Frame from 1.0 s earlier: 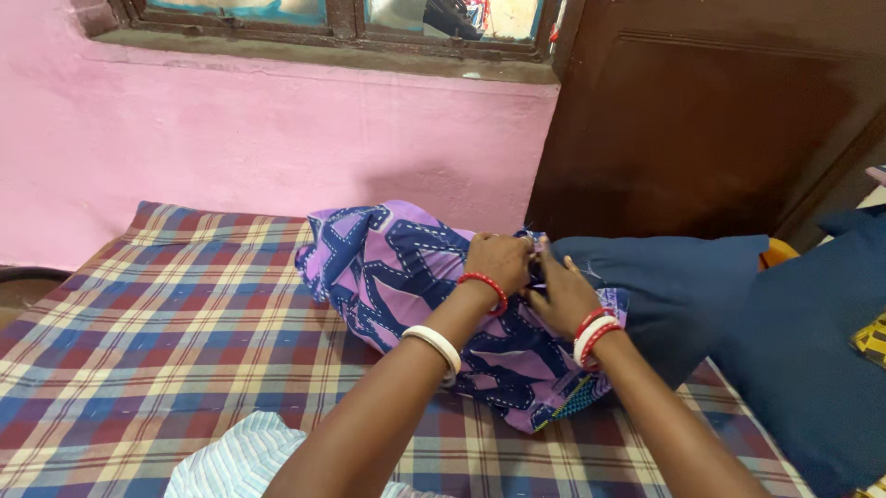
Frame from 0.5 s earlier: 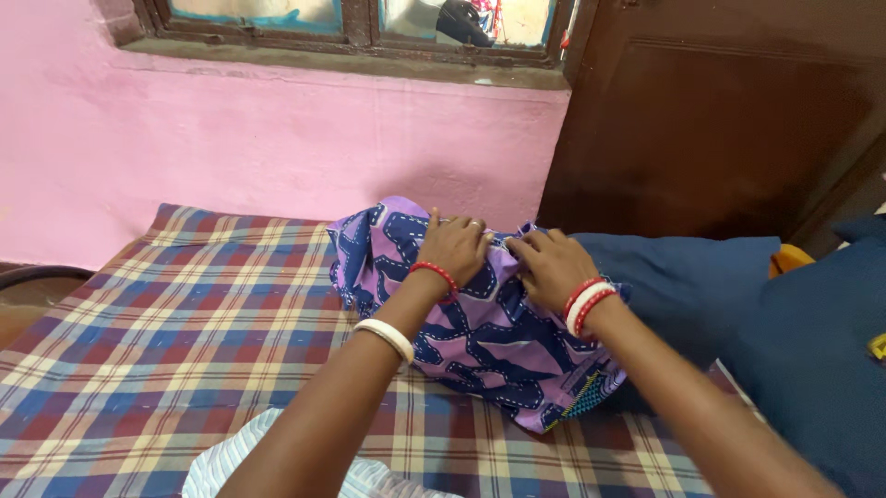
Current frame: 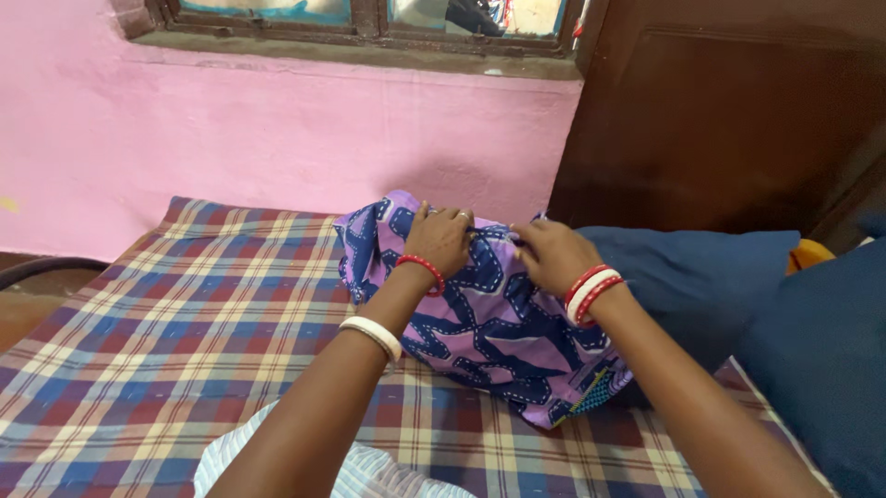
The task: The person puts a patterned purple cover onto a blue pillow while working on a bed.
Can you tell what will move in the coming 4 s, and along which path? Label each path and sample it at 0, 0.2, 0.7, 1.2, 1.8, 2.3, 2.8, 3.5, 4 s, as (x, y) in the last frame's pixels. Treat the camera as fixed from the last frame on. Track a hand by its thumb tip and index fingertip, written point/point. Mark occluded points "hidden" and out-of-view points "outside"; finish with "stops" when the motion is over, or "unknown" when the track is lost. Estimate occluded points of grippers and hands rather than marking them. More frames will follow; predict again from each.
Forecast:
left hand: (465, 235)/(467, 225) (471, 234)/(469, 223) (450, 216)/(442, 212) (451, 230)/(446, 220) (480, 235)/(474, 224) (507, 215)/(513, 204) (480, 238)/(472, 231) (464, 237)/(453, 224) (479, 282)/(460, 232)
right hand: (516, 256)/(510, 232) (517, 238)/(507, 228) (499, 266)/(498, 244) (496, 278)/(495, 253) (496, 278)/(493, 253) (496, 279)/(492, 254) (496, 280)/(494, 253) (491, 240)/(492, 243) (479, 247)/(486, 242)

